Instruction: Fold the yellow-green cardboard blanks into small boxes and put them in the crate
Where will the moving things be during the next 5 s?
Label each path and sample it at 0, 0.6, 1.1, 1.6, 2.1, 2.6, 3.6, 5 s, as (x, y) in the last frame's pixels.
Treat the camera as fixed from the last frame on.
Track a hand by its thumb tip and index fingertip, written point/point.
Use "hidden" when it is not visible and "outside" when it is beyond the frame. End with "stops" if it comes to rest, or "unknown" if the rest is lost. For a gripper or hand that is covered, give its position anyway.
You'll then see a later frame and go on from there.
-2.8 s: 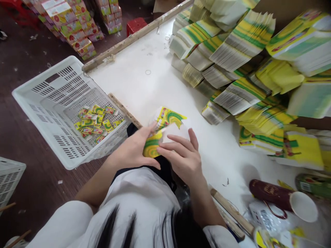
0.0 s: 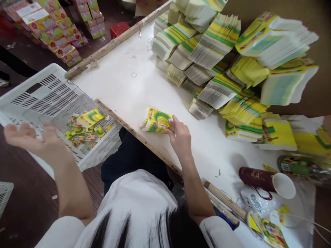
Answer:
yellow-green cardboard box blank: (160, 119) (134, 138) (138, 137) (139, 137) (151, 145) (143, 148) (110, 114) (109, 103)
yellow-green cardboard box blank: hidden (158, 117) (158, 117) (158, 117) (158, 117) (158, 117) (160, 119) (143, 134)
left hand: (73, 107)/(85, 106) (141, 144)/(147, 128) (137, 145)/(138, 136) (143, 157)/(130, 121) (153, 156)/(149, 133) (149, 149)/(144, 130) (94, 122)/(64, 113) (138, 149)/(122, 114)
right hand: (169, 127)/(172, 115) (145, 150)/(153, 133) (145, 148)/(145, 140) (154, 145)/(143, 144) (152, 138)/(146, 126) (147, 146)/(143, 129) (164, 128)/(167, 118) (160, 137)/(152, 137)

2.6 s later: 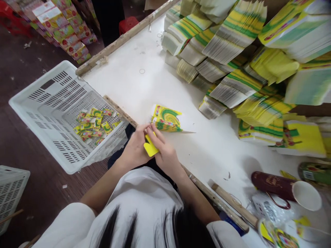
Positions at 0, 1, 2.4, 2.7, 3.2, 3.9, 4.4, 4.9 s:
yellow-green cardboard box blank: (151, 146) (119, 110) (118, 99) stops
yellow-green cardboard box blank: (168, 116) (169, 117) (152, 132) (154, 134) (154, 143) (154, 138) (91, 109) hidden
yellow-green cardboard box blank: hidden hidden (166, 114) (166, 114) (166, 114) (166, 114) (168, 115) (133, 136)
left hand: (156, 147)/(152, 128) (103, 118)/(76, 108) (147, 146)/(132, 111) (156, 147)/(153, 128) (158, 152)/(155, 137) (153, 146)/(150, 131) (110, 129)/(95, 114) (139, 130)/(147, 124)
right hand: (155, 144)/(151, 126) (173, 127)/(176, 116) (168, 135)/(161, 135) (161, 140)/(169, 119) (157, 146)/(152, 125) (159, 146)/(157, 139) (176, 125)/(178, 117) (145, 157)/(152, 136)

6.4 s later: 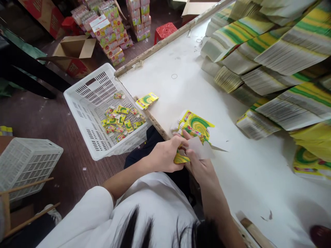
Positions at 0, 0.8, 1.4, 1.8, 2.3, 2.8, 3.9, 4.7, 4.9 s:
yellow-green cardboard box blank: (186, 152) (187, 143) (186, 141) (124, 108) hidden hidden hidden hidden hidden
yellow-green cardboard box blank: (197, 125) (197, 125) (197, 125) (197, 123) (169, 138) (182, 137) (167, 135) (182, 149) (189, 149)
left hand: (184, 163)/(187, 145) (183, 159)/(182, 133) (180, 150)/(180, 134) (140, 127)/(127, 111) (172, 132)/(181, 132) (175, 131)/(175, 128) (184, 157)/(185, 128) (189, 173)/(187, 127) (187, 163)/(187, 141)
right hand: (185, 151)/(186, 130) (191, 149)/(188, 143) (183, 150)/(189, 136) (205, 136)/(209, 128) (174, 158)/(184, 147) (192, 147)/(186, 141) (175, 153)/(180, 143) (199, 154)/(191, 155) (198, 155)/(228, 134)

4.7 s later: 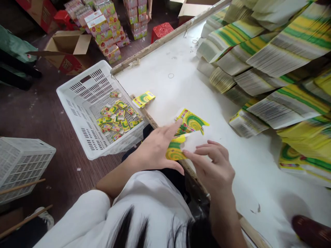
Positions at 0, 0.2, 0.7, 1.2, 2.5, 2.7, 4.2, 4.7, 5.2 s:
yellow-green cardboard box blank: (178, 147) (184, 147) (190, 151) (184, 145) hidden hidden hidden hidden hidden
yellow-green cardboard box blank: (192, 121) (192, 121) (192, 121) (192, 121) (189, 127) (166, 136) (187, 150) (179, 137) (156, 120)
left hand: (185, 171)/(183, 125) (183, 161)/(183, 139) (184, 163)/(189, 146) (177, 153)/(179, 136) (181, 151)/(178, 128) (168, 134)/(179, 129) (178, 161)/(186, 142) (180, 147)/(175, 129) (157, 130)/(149, 113)
right hand: (194, 152)/(187, 153) (193, 153)/(222, 132) (186, 144)/(184, 132) (187, 150)/(192, 132) (187, 143)/(202, 133) (169, 157)/(179, 142) (190, 150)/(186, 128) (184, 148)/(182, 135) (186, 140)/(206, 124)

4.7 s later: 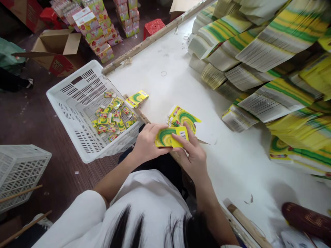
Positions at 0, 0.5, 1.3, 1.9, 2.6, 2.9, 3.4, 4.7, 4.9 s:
yellow-green cardboard box blank: (171, 136) (148, 120) hidden hidden hidden hidden hidden hidden hidden
yellow-green cardboard box blank: (185, 118) (185, 118) (156, 134) (174, 139) (177, 156) (172, 152) (176, 141) hidden hidden
left hand: (173, 146)/(168, 128) (150, 130)/(141, 113) (165, 136)/(168, 130) (176, 157)/(170, 121) (173, 162)/(182, 149) (175, 157)/(179, 139) (177, 152)/(175, 133) (178, 153)/(179, 142) (186, 143)/(187, 125)
right hand: (177, 146)/(174, 134) (179, 139)/(198, 122) (159, 160)/(169, 143) (180, 148)/(171, 146) (176, 155)/(175, 130) (174, 151)/(170, 134) (182, 151)/(174, 143) (193, 135)/(194, 125) (193, 136)/(192, 124)

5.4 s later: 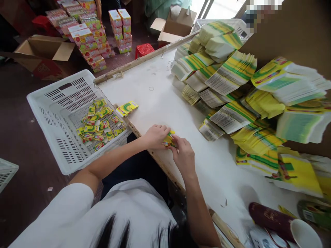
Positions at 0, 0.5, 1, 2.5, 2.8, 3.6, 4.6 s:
yellow-green cardboard box blank: (170, 137) (161, 137) (150, 165) (139, 140) (154, 142) (167, 157) (157, 149)
left hand: (169, 147)/(169, 131) (161, 147)/(152, 120) (163, 164)/(175, 149) (157, 140)/(148, 136) (156, 138)/(159, 140) (167, 165)/(172, 147) (159, 157)/(159, 141)
right hand: (173, 145)/(170, 136) (167, 151)/(182, 140) (157, 155)/(164, 150) (148, 158)/(151, 150) (169, 151)/(168, 149) (167, 149)/(164, 136) (161, 155)/(158, 148)

